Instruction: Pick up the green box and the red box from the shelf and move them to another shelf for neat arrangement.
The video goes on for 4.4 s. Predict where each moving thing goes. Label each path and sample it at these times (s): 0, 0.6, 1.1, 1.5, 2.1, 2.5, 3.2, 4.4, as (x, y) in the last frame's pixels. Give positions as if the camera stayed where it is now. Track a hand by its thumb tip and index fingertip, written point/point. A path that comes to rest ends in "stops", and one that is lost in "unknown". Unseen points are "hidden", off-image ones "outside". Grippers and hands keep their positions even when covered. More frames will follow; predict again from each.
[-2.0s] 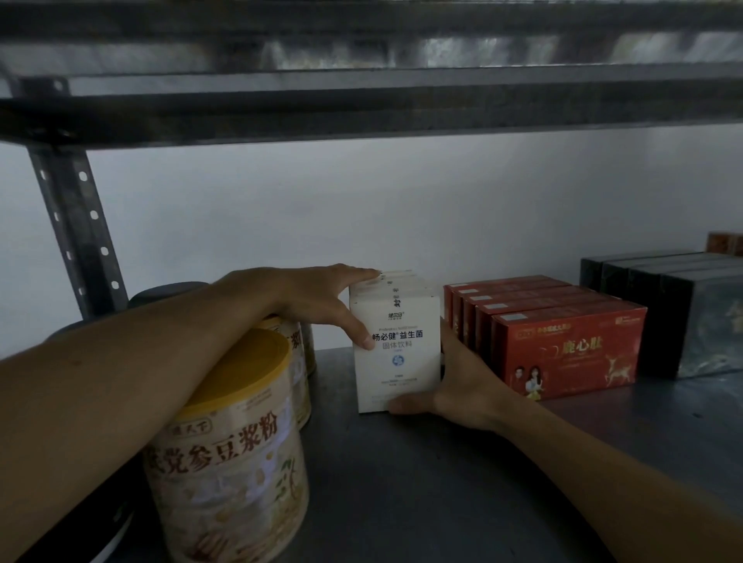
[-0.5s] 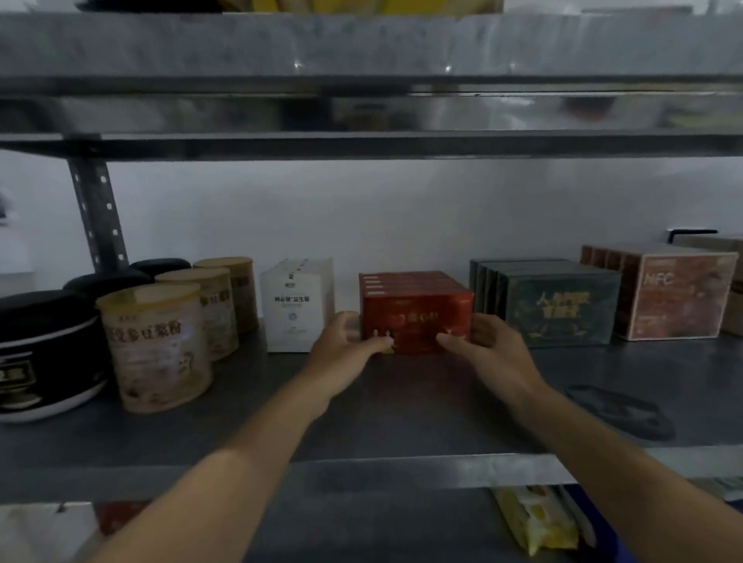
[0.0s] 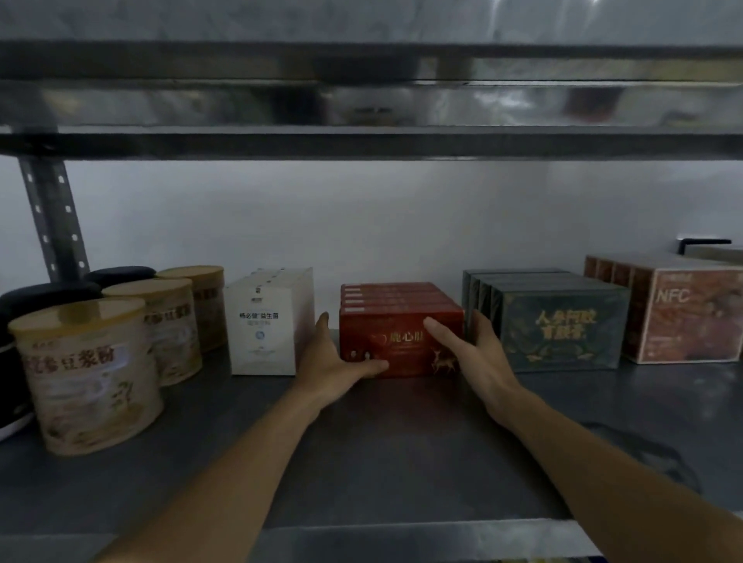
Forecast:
left hand: (391, 362)/(328, 309) (393, 364)/(363, 313) (389, 360)/(362, 314) (388, 359)/(362, 317) (389, 357)/(362, 315) (389, 358)/(364, 320) (386, 359)/(358, 313) (546, 334)/(502, 331)
right hand: (424, 318)/(457, 303) (421, 309)/(423, 296) (417, 313)/(423, 293) (413, 315)/(426, 290) (412, 324)/(423, 294) (413, 345)/(423, 298) (415, 340)/(429, 300) (677, 332)/(645, 323)

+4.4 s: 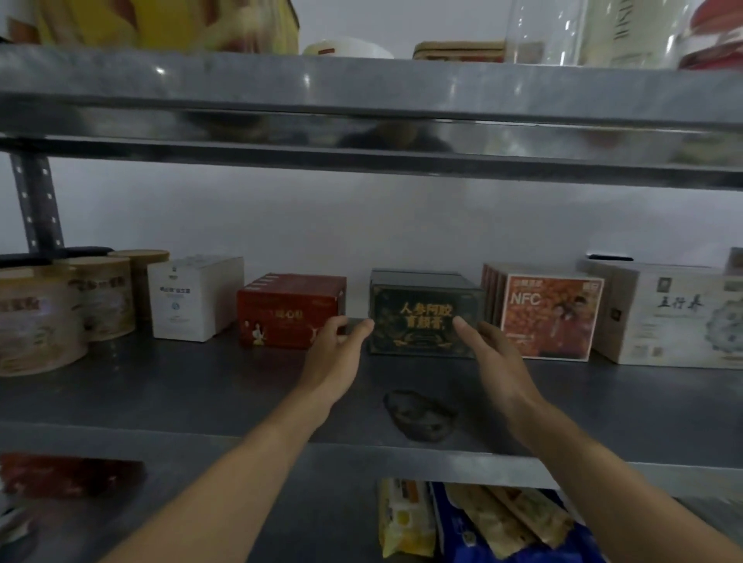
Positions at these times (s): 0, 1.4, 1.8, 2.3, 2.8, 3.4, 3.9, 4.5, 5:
orange NFC boxes: (549, 316) (549, 316) (549, 316) (549, 316) (549, 316) (549, 316) (549, 316) (534, 318) (531, 319)
left hand: (367, 314)/(353, 313) (403, 331)/(379, 290) (404, 328)/(376, 289) (407, 328)/(376, 291) (407, 327)/(375, 295) (441, 337)/(405, 331) (536, 329)/(503, 334) (544, 336)/(505, 305) (532, 340)/(509, 307)
right hand: (462, 318)/(470, 316) (436, 339)/(459, 304) (439, 340)/(458, 304) (439, 341)/(457, 305) (440, 339)/(461, 303) (517, 349)/(521, 327) (625, 336)/(612, 328) (574, 325)/(585, 302) (563, 334)/(566, 306)

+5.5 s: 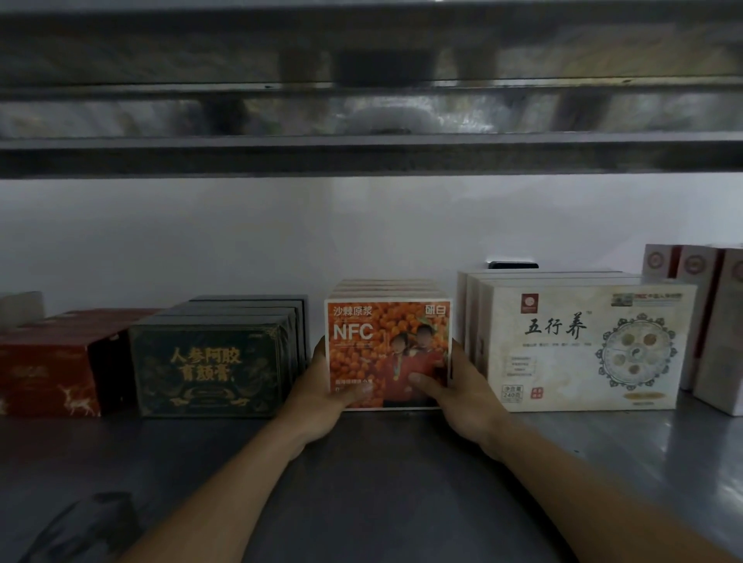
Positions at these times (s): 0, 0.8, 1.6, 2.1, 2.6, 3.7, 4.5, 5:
cream boxes with round emblem: (587, 346) (587, 346) (587, 346) (587, 346) (587, 346) (551, 344) (554, 345) (558, 345)
left hand: (370, 386)/(351, 338) (372, 383)/(353, 335) (370, 385)/(352, 336) (368, 385)/(348, 345) (366, 393)/(345, 382) (571, 387)/(493, 335) (546, 387)/(498, 328) (545, 384)/(500, 327)
right hand: (412, 374)/(429, 333) (414, 374)/(429, 332) (415, 373)/(431, 336) (418, 375)/(437, 351) (472, 405)/(498, 380) (625, 370)/(640, 337) (617, 394)/(624, 338) (614, 390)/(621, 336)

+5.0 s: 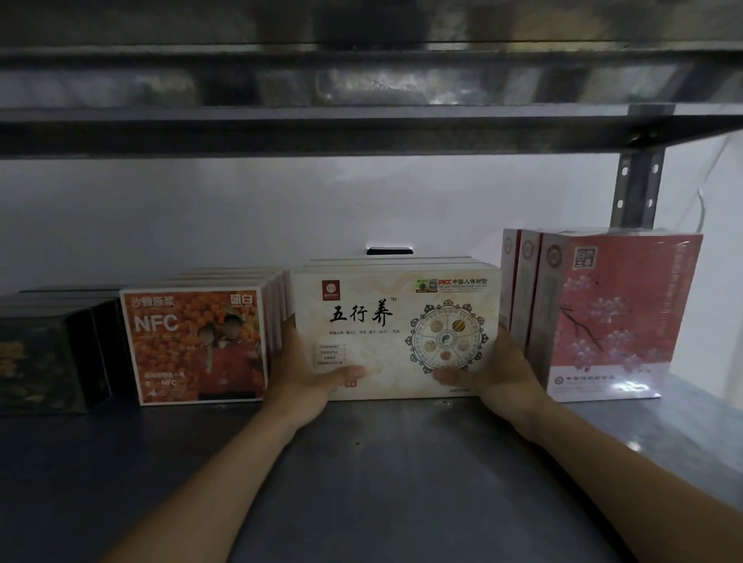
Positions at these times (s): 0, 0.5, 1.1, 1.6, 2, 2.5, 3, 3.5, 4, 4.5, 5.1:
pink blossom boxes: (615, 316) (615, 316) (615, 316) (615, 316) (586, 316) (573, 315) stops
left hand: (363, 374)/(324, 316) (370, 375)/(324, 327) (387, 380)/(343, 356) (588, 388)/(522, 355) (610, 371)/(514, 307) (600, 371)/(551, 311) (598, 369)/(527, 308) (604, 370)/(527, 307) (601, 369)/(526, 307) stops
right hand: (433, 379)/(457, 324) (434, 375)/(462, 337) (494, 384)/(538, 347) (693, 336)/(730, 324) (660, 320)/(676, 301) (613, 327)/(638, 306) stops

